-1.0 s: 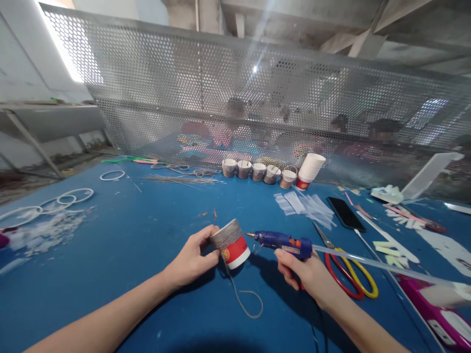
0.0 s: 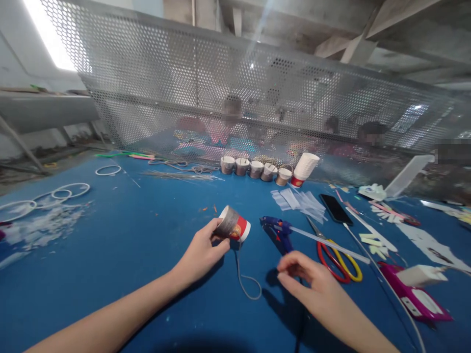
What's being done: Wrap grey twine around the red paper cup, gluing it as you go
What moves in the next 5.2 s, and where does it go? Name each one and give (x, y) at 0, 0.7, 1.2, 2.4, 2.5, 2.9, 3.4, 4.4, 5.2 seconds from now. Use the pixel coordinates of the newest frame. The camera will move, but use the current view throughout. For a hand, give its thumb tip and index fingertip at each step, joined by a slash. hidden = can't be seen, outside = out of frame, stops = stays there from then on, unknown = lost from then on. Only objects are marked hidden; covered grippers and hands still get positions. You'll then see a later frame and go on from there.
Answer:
red paper cup wrapped in twine: (233, 226) (232, 235) (235, 245) (239, 256) (240, 255) (239, 245) (241, 253) (235, 236) (236, 243)
grey twine: (241, 280) (247, 259) (244, 253) (258, 275) (261, 278) (261, 280) (261, 282) (262, 271) (244, 252)
left hand: (231, 239)/(234, 230) (233, 245)/(236, 232) (239, 252)/(241, 236) (227, 260)/(246, 241) (229, 258)/(244, 239) (232, 259)/(244, 235) (229, 261)/(246, 242) (227, 238)/(229, 246) (233, 254)/(239, 251)
right hand: (278, 272)/(281, 271) (245, 250)/(243, 245) (246, 247)/(247, 259) (256, 242)/(256, 250) (262, 238)/(258, 240) (245, 252)/(243, 257) (261, 234)/(260, 244) (262, 244)/(253, 247) (249, 249)/(246, 260)

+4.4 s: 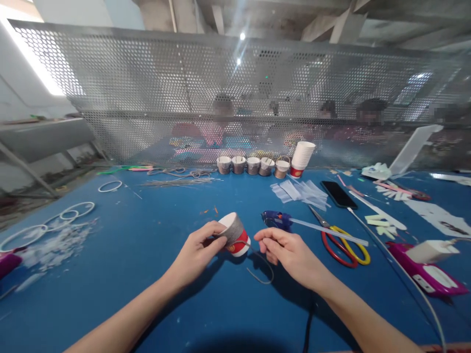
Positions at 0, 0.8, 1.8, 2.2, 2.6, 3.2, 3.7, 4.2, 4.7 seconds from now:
red paper cup wrapped in twine: (234, 234) (236, 242) (235, 250) (235, 252) (234, 248) (233, 255) (229, 250) (215, 223) (212, 226)
grey twine: (263, 266) (247, 249) (247, 253) (260, 266) (254, 262) (249, 257) (265, 269) (256, 260) (252, 264)
left hand: (227, 238)/(229, 245) (235, 252)/(240, 248) (231, 254)/(229, 257) (225, 246)/(222, 258) (233, 251)/(227, 252) (232, 254)/(224, 260) (222, 238)/(213, 258) (224, 236)/(218, 239) (219, 241)/(222, 228)
right hand: (261, 239)/(254, 243) (250, 246)/(249, 256) (249, 251)/(246, 261) (256, 243)/(254, 251) (249, 250)/(248, 254) (249, 258)/(251, 265) (255, 241)/(254, 246) (255, 248)/(252, 239) (254, 256)/(256, 251)

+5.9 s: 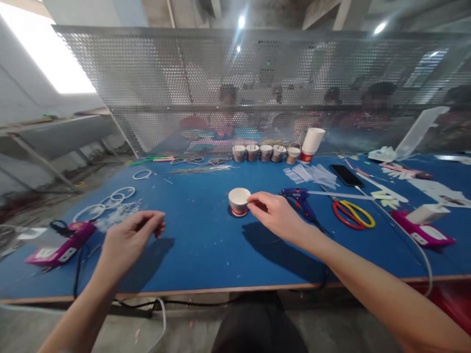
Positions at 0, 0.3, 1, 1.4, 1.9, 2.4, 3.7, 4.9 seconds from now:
left hand: (161, 217)/(160, 224) (99, 214)/(93, 224) (124, 223)/(122, 226) (119, 227)/(114, 236) (131, 244)/(134, 251) (116, 229)/(113, 221) (77, 251)/(79, 260) unknown
right hand: (250, 205)/(246, 207) (212, 201)/(207, 201) (138, 221)/(124, 227) (90, 237)/(98, 236) (106, 228)/(127, 241) (118, 222)/(110, 225) (122, 211)/(126, 207) unknown

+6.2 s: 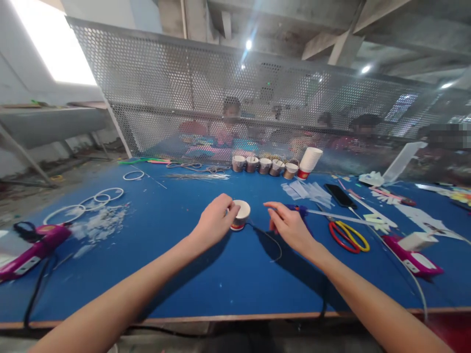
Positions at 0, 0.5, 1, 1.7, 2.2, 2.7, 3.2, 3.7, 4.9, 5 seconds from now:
red paper cup wrapped in twine: (239, 215) (247, 211) (252, 214) (249, 212) (252, 216) stops
blue hot glue gun: (298, 212) (298, 212) (298, 212) (299, 204) (294, 222) (288, 229) (283, 236) (282, 241) (287, 232) (290, 229)
grey twine: (271, 240) (278, 239) (276, 241) (274, 241) (276, 241) (275, 247) (275, 254) (274, 259) (276, 249) (276, 246)
left hand: (237, 205)/(235, 214) (242, 215)/(246, 211) (244, 218)/(246, 219) (246, 215)/(244, 218) (251, 217)/(250, 221) (256, 224)/(251, 219) (254, 226)/(251, 224) stops
right hand: (269, 210)/(261, 207) (278, 223)/(268, 223) (304, 227)/(298, 231) (288, 207)/(283, 215) (282, 226)/(282, 230) (279, 234)/(281, 239) (274, 240)/(283, 248) (276, 244)/(278, 249) (278, 235)/(286, 244) (280, 233)/(288, 243)

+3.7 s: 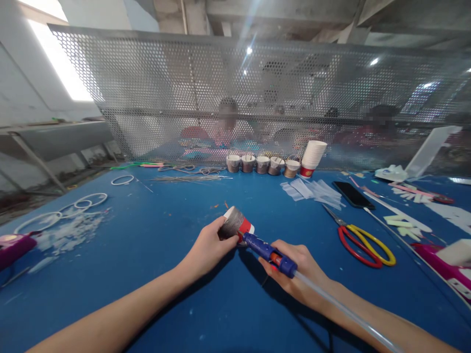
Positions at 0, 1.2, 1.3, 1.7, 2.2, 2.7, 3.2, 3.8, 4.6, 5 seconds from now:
blue hot glue gun: (271, 255) (278, 243) (281, 240) (282, 241) (287, 239) (289, 242) (285, 250) (281, 257) (272, 263) (276, 258)
grey twine: (265, 277) (268, 263) (268, 260) (268, 259) (268, 259) (269, 261) (270, 271) (267, 278) hidden hidden
left hand: (240, 236)/(238, 234) (240, 239)/(237, 234) (240, 238)/(237, 233) (241, 239)/(241, 230) (234, 243)/(240, 232) (232, 245)/(238, 239) (233, 244)/(239, 237) (235, 242)/(239, 233) (239, 241)/(240, 232) (240, 243)/(240, 233)
right hand: (265, 259)/(268, 265) (268, 247)/(278, 258) (270, 244)/(281, 257) (270, 246)/(281, 258) (274, 246)/(288, 259) (274, 248)/(289, 261) (272, 255)/(286, 268) (268, 261)/(279, 271) (264, 267)/(275, 273) (266, 266)/(274, 272)

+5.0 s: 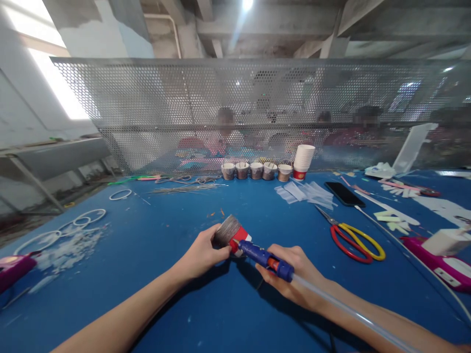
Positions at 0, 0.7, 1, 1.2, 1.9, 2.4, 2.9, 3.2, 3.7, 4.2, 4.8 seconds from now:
red paper cup wrapped in twine: (233, 235) (228, 230) (228, 231) (225, 228) (228, 225) (227, 224) (233, 246) (234, 249) stops
blue hot glue gun: (268, 260) (294, 210) (288, 213) (289, 217) stops
grey twine: hidden (258, 260) (259, 261) (258, 259) (256, 263) (254, 266) (239, 247) stops
left hand: (236, 249)/(236, 239) (232, 241)/(232, 232) (233, 239)/(232, 232) (229, 234)/(230, 228) (217, 234)/(230, 235) (217, 232)/(222, 245) (227, 239)/(236, 247) (232, 254)/(239, 246) (232, 253)/(231, 251) (228, 252)/(228, 253) (231, 249)/(224, 252)
right hand: (260, 269)/(269, 275) (282, 212)/(283, 225) (280, 214)/(284, 224) (289, 225)/(296, 231) (231, 244)/(227, 231) (242, 243)/(245, 237) (241, 245)/(241, 251) stops

